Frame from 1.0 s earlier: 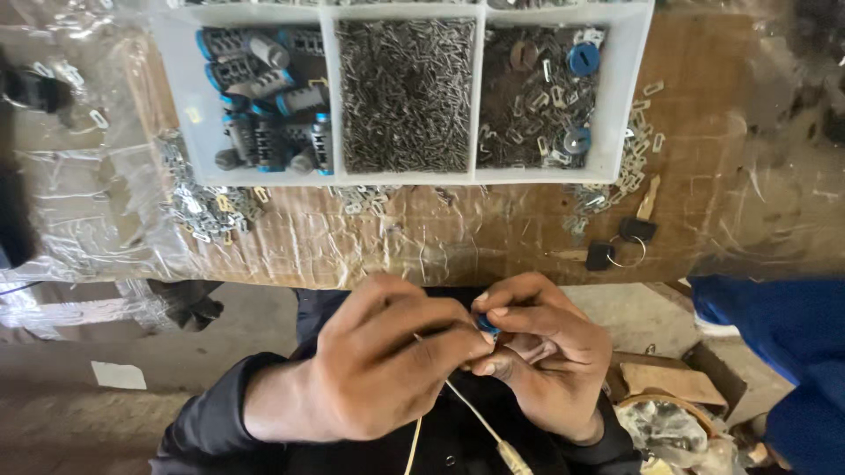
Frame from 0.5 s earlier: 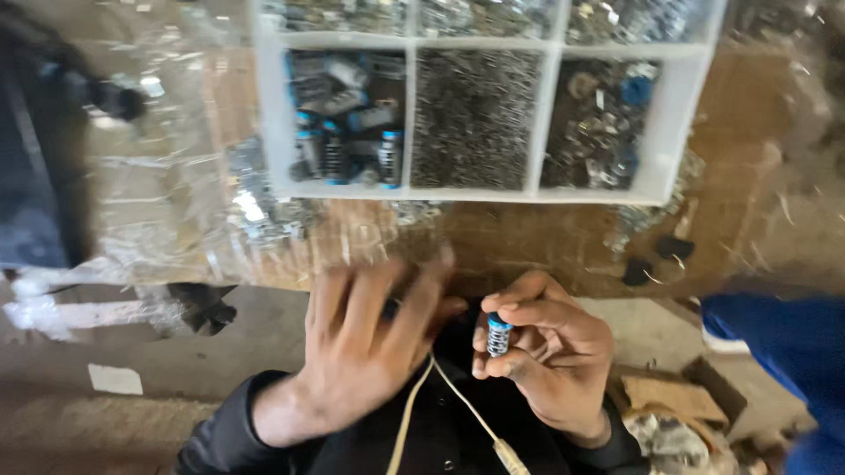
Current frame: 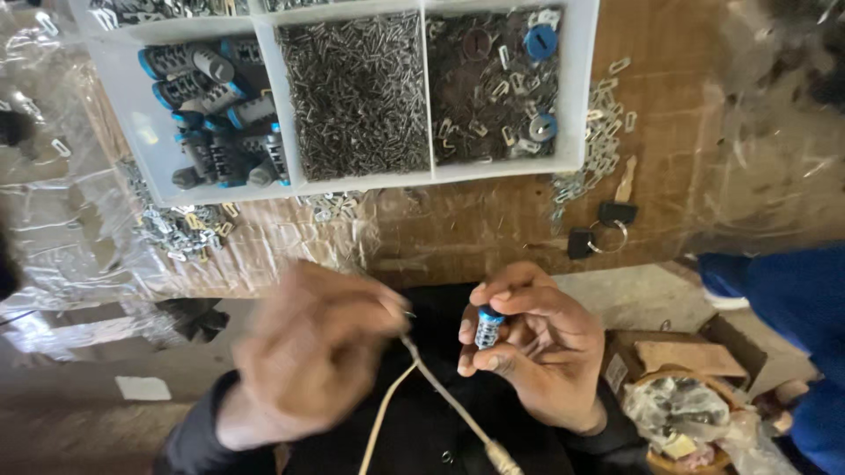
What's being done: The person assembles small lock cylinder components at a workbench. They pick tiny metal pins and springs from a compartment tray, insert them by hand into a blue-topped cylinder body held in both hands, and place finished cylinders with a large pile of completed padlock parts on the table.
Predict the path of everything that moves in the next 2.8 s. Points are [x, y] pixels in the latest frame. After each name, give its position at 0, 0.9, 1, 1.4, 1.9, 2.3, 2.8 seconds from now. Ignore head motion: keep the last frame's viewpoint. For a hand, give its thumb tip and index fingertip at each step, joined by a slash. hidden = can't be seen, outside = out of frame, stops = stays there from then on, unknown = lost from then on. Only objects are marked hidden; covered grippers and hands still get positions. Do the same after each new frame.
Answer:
blue-topped lock cylinder: [487, 327] [478, 346] [541, 343] [546, 338] [492, 323] [501, 332] [528, 324]
left hand: [393, 302]/[393, 302] [430, 320]/[446, 307] [484, 289]/[509, 236] [443, 323]/[463, 311] [392, 334]/[383, 322] [420, 340]/[410, 325] [451, 318]/[459, 298]
right hand: [486, 353]/[497, 303] [476, 369]/[482, 325] [536, 373]/[554, 324] [544, 363]/[556, 320] [494, 347]/[499, 300] [498, 358]/[511, 313] [518, 348]/[542, 299]

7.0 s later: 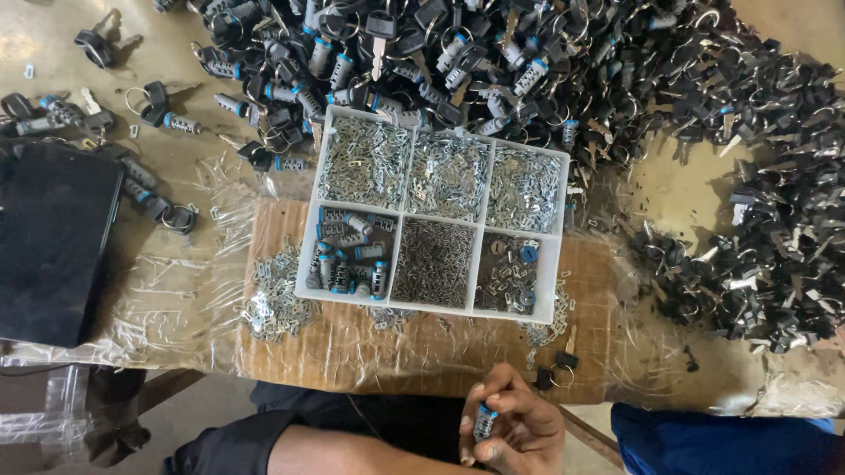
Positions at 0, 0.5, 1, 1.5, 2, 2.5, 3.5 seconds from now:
blue-topped lock cylinder: [485, 422] [487, 419] [483, 424] [568, 451] [563, 465] [487, 449] [447, 464]
right hand: [477, 441]/[492, 399] [489, 441]/[496, 400] [483, 453]/[492, 405] outside/[579, 439] outside/[577, 458] outside/[495, 431] outside/[456, 441]

